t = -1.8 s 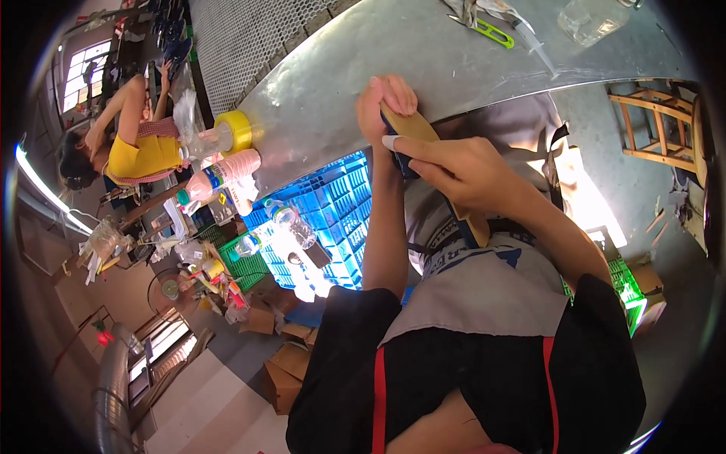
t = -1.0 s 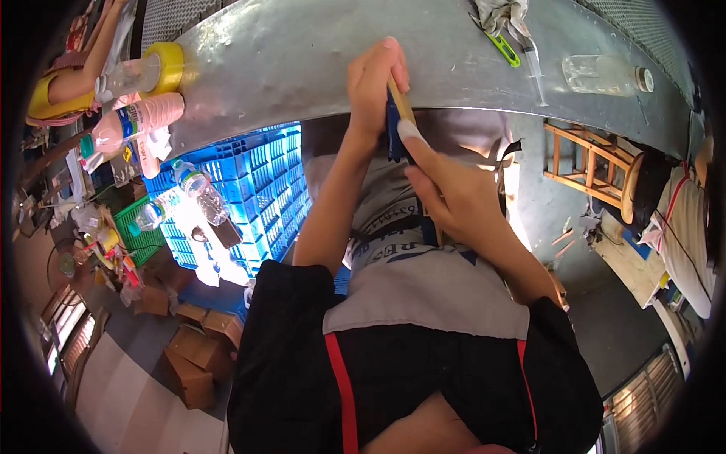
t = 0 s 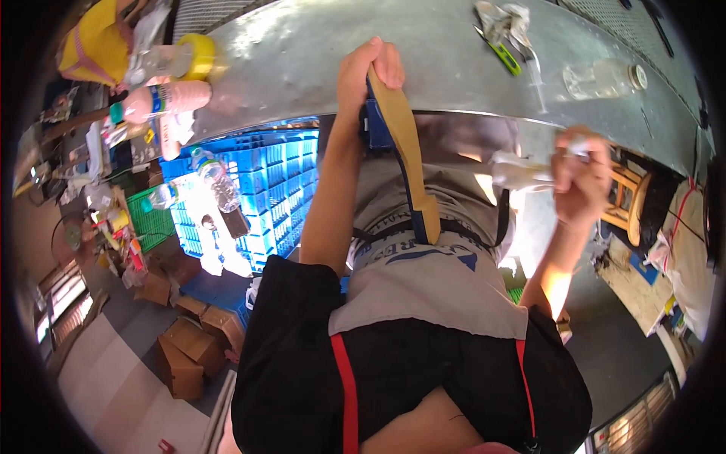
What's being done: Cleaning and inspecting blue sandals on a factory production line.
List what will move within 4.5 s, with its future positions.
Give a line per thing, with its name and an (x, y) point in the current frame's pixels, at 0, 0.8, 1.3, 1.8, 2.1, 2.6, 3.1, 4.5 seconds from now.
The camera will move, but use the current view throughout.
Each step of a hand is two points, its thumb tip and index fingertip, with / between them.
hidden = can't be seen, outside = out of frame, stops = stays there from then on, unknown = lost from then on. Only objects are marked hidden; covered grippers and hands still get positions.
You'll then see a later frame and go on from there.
blue flower sandal with tan sole: (402, 148) (77, 256) (85, 326) (266, 150) (396, 135) (420, 140) (409, 126) (415, 143)
small white wiping cloth: (533, 170) hidden hidden (593, 123) (601, 130) (620, 86) (468, 100) (406, 100)
clear bottle with white cap: (602, 78) (593, 80) (592, 84) (603, 84) (603, 82) (600, 87) (593, 62) (593, 62)
right hand: (576, 164)/(576, 141) (630, 75)/(641, 73) (613, 66)/(625, 68) (640, 96)/(641, 96) (646, 86)/(647, 88) (611, 78)/(629, 74) (478, 120)/(467, 102) (431, 139)/(406, 106)

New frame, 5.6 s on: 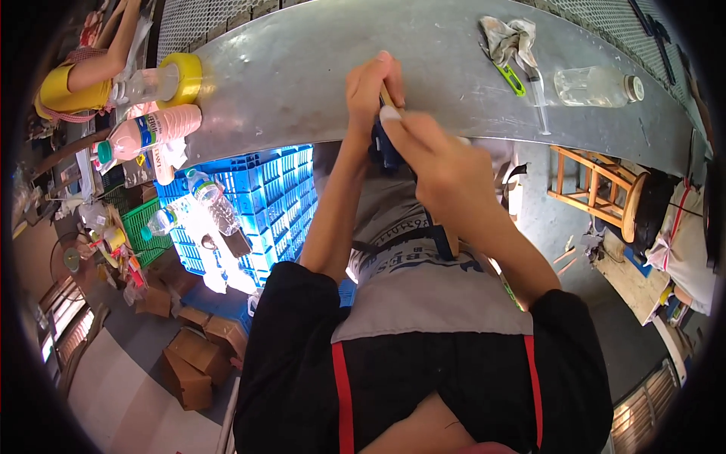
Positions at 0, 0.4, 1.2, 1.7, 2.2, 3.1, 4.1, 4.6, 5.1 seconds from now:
blue flower sandal with tan sole: (397, 153) (399, 136) (416, 151) (425, 153) (454, 162) (440, 185) (440, 187) (412, 112) (396, 68)
small white wiping cloth: (389, 115) (405, 150) (604, 128) (617, 84) (589, 120) (594, 150) (545, 182) (517, 198) (462, 113)
left hand: (381, 58)/(393, 99) (380, 52)/(392, 92) (385, 40)/(393, 74) (441, 90)/(425, 95) (469, 110)/(449, 109) (484, 99)/(471, 114) (407, 91)/(454, 78) (310, 47)/(328, 41) (358, 77)/(346, 51)
right hand: (416, 167)/(392, 123) (432, 191)/(405, 157) (592, 135)/(604, 114) (615, 73)/(632, 69) (639, 87)/(641, 90) (619, 79)/(644, 79) (483, 208)/(462, 201) (530, 188)/(521, 178) (474, 140)/(461, 116)

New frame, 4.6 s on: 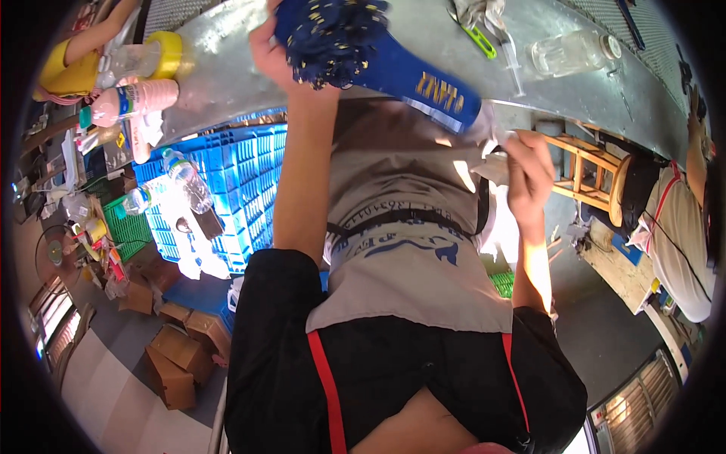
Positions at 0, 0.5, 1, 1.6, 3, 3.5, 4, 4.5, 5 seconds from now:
blue flower sandal with tan sole: (374, 62) (363, 30) (371, 26) (372, 32) (355, 63) (364, 63) (358, 60) stops
small white wiping cloth: (495, 162) (431, 76) (367, 25) (382, 40) (366, 41) (378, 57) (515, 128) (469, 128) (445, 74)
left hand: (280, 10)/(295, 1) (328, 42)/(317, 18) (364, 62)/(339, 22) (368, 69)/(348, 29) (343, 77)/(344, 45) (343, 76)/(350, 40) (265, 164)/(288, 154) (306, 127)/(320, 127) (425, 100)/(396, 35)
right hand: (508, 153)/(497, 139) (445, 103)/(431, 77) (391, 66)/(368, 31) (398, 75)/(379, 39) (402, 65)/(371, 45) (402, 93)/(378, 62) (512, 139)/(515, 116) (459, 138)/(454, 121) (455, 93)/(445, 74)

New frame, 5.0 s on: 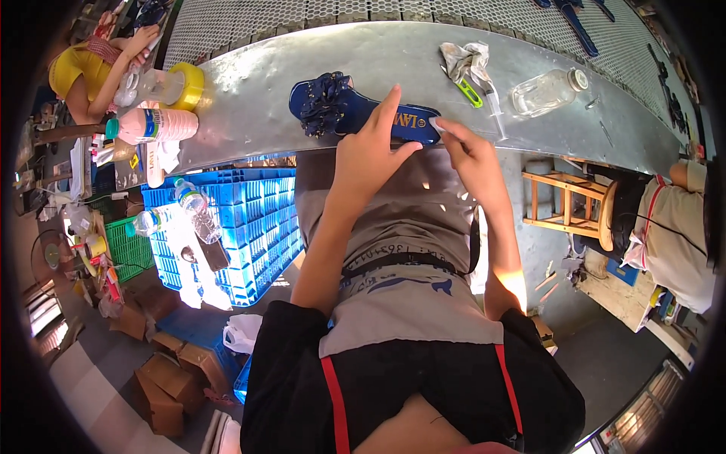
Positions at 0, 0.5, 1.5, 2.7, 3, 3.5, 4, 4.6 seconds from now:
small white wiping cloth: (437, 124) (440, 134) (455, 180) (411, 211) (416, 209) (500, 169) (576, 79) (587, 136)
clear bottle with white cap: (546, 92) (546, 92) (546, 92) (546, 92) (546, 92) (546, 92) (543, 92) (583, 97)
left hand: (420, 148)/(395, 89) (418, 147)/(394, 96) (416, 148)/(396, 106) (405, 183)/(399, 180) (404, 163)/(401, 163) (465, 209)/(470, 202) (405, 212)/(414, 205) (381, 214)/(388, 208)
right hand: (446, 140)/(437, 124) (451, 159)/(433, 128) (470, 187)/(452, 154) (418, 224)/(421, 214) (444, 213)/(431, 197) (530, 135)/(520, 131) (569, 80)/(578, 75) (621, 113)/(612, 113)

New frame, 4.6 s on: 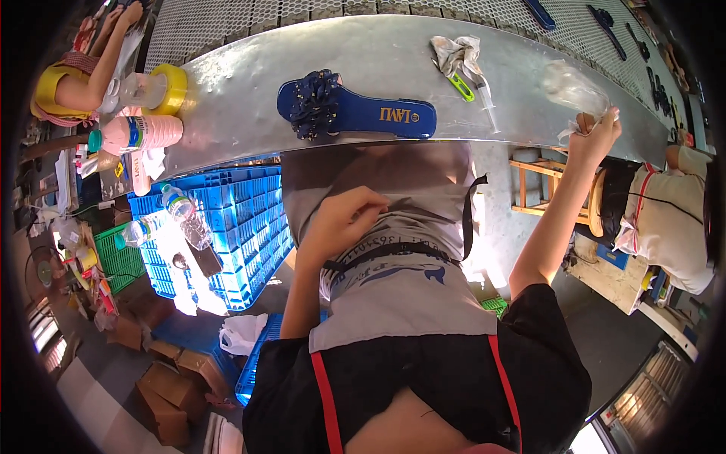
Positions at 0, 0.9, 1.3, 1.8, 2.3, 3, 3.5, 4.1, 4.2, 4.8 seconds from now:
blue flower sandal with tan sole: (355, 110) (365, 112) (366, 110) (368, 114) (366, 128) (366, 126) (360, 120) (296, 54) outside outside
small white wiping cloth: (579, 127) (433, 112) (430, 104) (456, 165) (371, 116) (367, 121) (390, 71) (457, 140) (472, 135) (564, 81)
clear bottle with white cap: (575, 90) (547, 86) stops
left hand: (376, 210)/(383, 203) (335, 94)/(335, 74) (335, 92)/(333, 73) (332, 108)/(335, 82) (337, 106)/(343, 83) (340, 100)/(344, 78) (331, 103)/(334, 74) (265, 10)/outside outside (386, 94)/(384, 68)
right hand: (613, 106)/(603, 106) (452, 143)/(435, 115) (450, 139)/(430, 106) (475, 181)/(456, 154) (402, 134)/(375, 119) (397, 144)/(368, 133) (420, 96)/(393, 76) (458, 156)/(453, 141) (469, 148)/(465, 132) (555, 76)/(569, 71)

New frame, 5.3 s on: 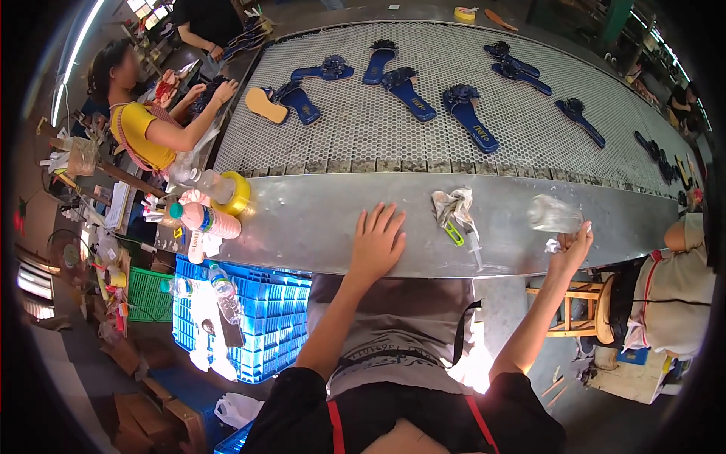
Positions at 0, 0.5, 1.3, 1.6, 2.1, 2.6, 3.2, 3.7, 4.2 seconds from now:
small white wiping cloth: (556, 244) (554, 205) (558, 265) (477, 267) (428, 260) hidden hidden (358, 211) (356, 210)
clear bottle with white cap: (555, 215) (531, 213) (541, 212) stops
blue flower sandal with tan sole: (408, 93) (402, 90) (396, 177) (346, 250) (382, 217) (377, 214) (335, 225) (344, 245) (346, 245)
blue flower sandal with tan sole: (468, 117) (468, 117) (468, 117) (468, 117) (468, 117) (446, 117) (405, 222) (414, 224) (414, 224)
left hand: (401, 237)/(402, 215) (419, 118)/(418, 112) (327, 195)/(337, 196) (313, 176)/(330, 201) (342, 124)/(359, 143) (406, 265)/(404, 256) (348, 267)/(348, 253) (340, 180)/(342, 161) (340, 179)/(343, 167)
right hand: (589, 220)/(584, 221) (542, 208)/(551, 200) (549, 256)/(562, 248) (466, 269)/(472, 260) (407, 268)/(425, 247) (452, 145)/(474, 131) (419, 269)/(439, 249) (368, 231)/(358, 212) (370, 235)/(356, 210)

